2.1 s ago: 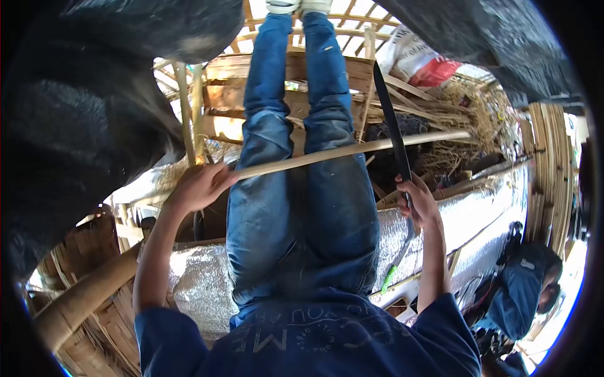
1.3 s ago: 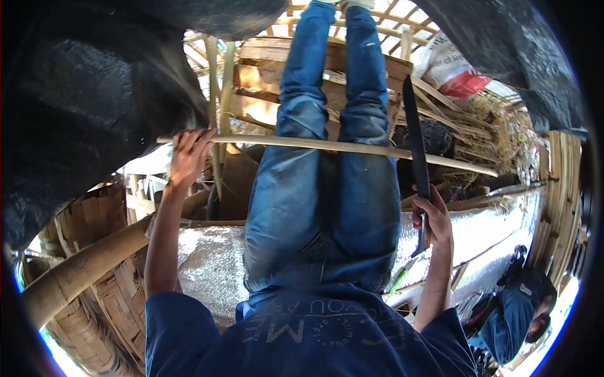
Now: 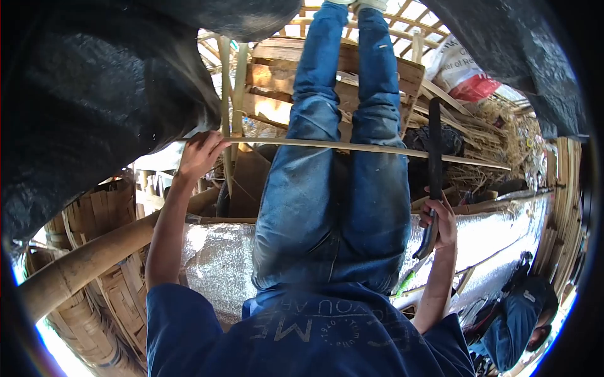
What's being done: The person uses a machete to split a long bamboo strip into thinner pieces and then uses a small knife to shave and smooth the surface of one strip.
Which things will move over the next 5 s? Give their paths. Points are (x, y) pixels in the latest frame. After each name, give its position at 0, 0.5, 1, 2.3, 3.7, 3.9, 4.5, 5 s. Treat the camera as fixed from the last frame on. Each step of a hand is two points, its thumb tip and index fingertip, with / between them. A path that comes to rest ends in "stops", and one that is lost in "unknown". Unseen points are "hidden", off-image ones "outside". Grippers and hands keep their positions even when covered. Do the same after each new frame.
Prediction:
long bamboo strip: (344, 146) (364, 149) (377, 151) (375, 150) (373, 148) (370, 149) (372, 148) (376, 159)
black machete: (435, 174) (434, 176) (466, 189) (479, 191) (428, 173) (472, 180) (463, 175) (478, 193)
left hand: (226, 143)/(218, 138) (241, 140)/(229, 137) (246, 142)/(236, 139) (243, 143)/(232, 137) (248, 145)/(231, 133) (250, 145)/(233, 133) (248, 144)/(233, 137) (241, 143)/(245, 134)
right hand: (429, 201)/(428, 187) (424, 203)/(426, 195) (454, 216)/(455, 214) (466, 209)/(473, 212) (422, 209)/(432, 203) (458, 202)/(465, 201) (455, 199)/(461, 195) (468, 206)/(472, 206)

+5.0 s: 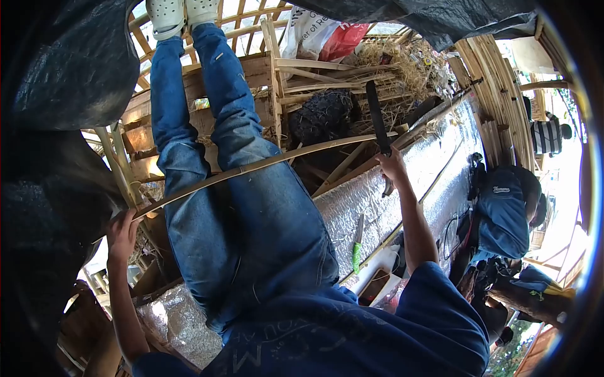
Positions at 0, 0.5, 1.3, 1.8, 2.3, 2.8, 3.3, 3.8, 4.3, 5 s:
long bamboo strip: (255, 166) (263, 158) (256, 158) (253, 158) (255, 158) (258, 155) (247, 161) (263, 150) (262, 151) (257, 151)
black machete: (382, 137) (393, 127) (352, 124) (377, 136) (382, 134) (346, 131) (324, 151) (289, 151) (291, 145) (335, 133)
left hand: (135, 218)/(133, 209) (142, 217)/(142, 217) (146, 218)/(144, 218) (147, 221)/(145, 219) (150, 222)/(146, 215) (170, 208)/(161, 213) (206, 177)/(190, 181) (208, 179)/(193, 197) stops
right hand: (378, 155)/(383, 151) (386, 146)/(389, 142) (353, 156)/(360, 148) (370, 162)/(376, 156) (378, 155)/(383, 150) (350, 166)/(355, 157) (332, 187)/(338, 177) (311, 194)/(315, 176) (309, 184)/(316, 166) (336, 163)/(345, 152)

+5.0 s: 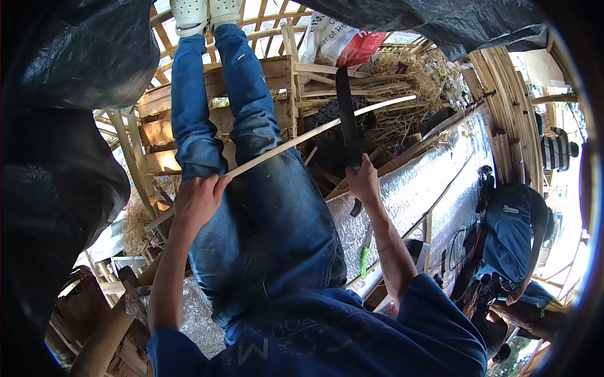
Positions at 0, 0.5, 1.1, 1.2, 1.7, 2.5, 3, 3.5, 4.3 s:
black machete: (351, 139) (342, 140) (340, 139) (343, 138) (327, 142) (345, 139) (331, 144) stops
right hand: (350, 168)/(359, 158) (342, 171)/(351, 164) (344, 172)/(352, 162) (345, 169)/(353, 159) (338, 175)/(346, 162) (341, 171)/(348, 164) (340, 178)/(345, 162) (333, 177)/(342, 166) (331, 172)/(338, 162)

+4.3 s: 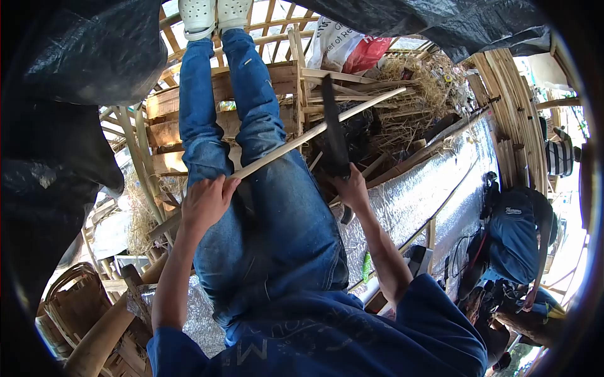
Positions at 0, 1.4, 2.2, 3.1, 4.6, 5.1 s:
black machete: (338, 146) (341, 142) (344, 136) (320, 143) (333, 135) (328, 146)
left hand: (237, 180)/(221, 191) (233, 183)/(223, 185) (232, 183)/(223, 185) (233, 185)/(224, 186) (242, 180)/(230, 179) (239, 182)/(228, 182)
right hand: (335, 177)/(343, 167) (345, 176)/(355, 162) (342, 165)/(350, 155) (335, 180)/(344, 161) (339, 165)/(348, 152) (335, 179)/(344, 161)

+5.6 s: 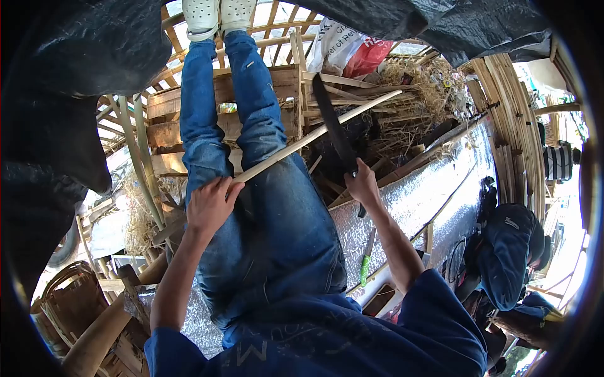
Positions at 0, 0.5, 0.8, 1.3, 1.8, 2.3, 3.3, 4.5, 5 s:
long bamboo strip: (275, 158) (274, 158) (274, 158) (273, 159) (272, 160) (280, 157) (279, 151) (220, 149) (231, 122)
black machete: (340, 143) (328, 146) (341, 137) (314, 138) (336, 133) (337, 149) (388, 119) (370, 123) (359, 127)
left hand: (241, 185)/(228, 188) (240, 183)/(228, 185) (239, 184)/(226, 187) (240, 186)/(227, 189) (241, 186)/(228, 188) (243, 183)/(228, 189) (255, 180)/(243, 187) (201, 188)/(197, 198) (230, 128)/(226, 129)
right hand: (344, 174)/(351, 161) (339, 175)/(349, 161) (340, 163)/(351, 149) (331, 172)/(340, 155) (338, 158)/(348, 145) (343, 182)/(344, 158) (368, 160)/(377, 161) (356, 184)/(364, 180) (350, 190)/(359, 187)

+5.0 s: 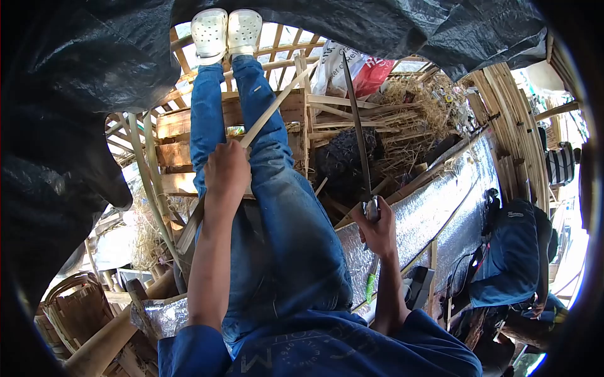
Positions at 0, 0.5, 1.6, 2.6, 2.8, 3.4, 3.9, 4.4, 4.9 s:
long bamboo strip: (241, 147) (252, 154) (288, 194) (287, 198) (286, 197) (286, 197) (285, 197) (282, 199) (282, 201)
black machete: (362, 151) (346, 161) (357, 172) (321, 177) (319, 173) (313, 169) (303, 152) (331, 144) (319, 198)
left hand: (240, 153)/(236, 154) (249, 162)/(244, 169) (236, 241)/(230, 253) (262, 227)/(255, 238) stops
right hand: (355, 211)/(363, 208) (347, 218)/(357, 214) (355, 232)/(365, 224) (337, 221)/(338, 205) (334, 219)/(337, 203) (329, 218)/(333, 207) (320, 202)/(324, 194) (340, 187)/(345, 187) (340, 248)/(340, 241)

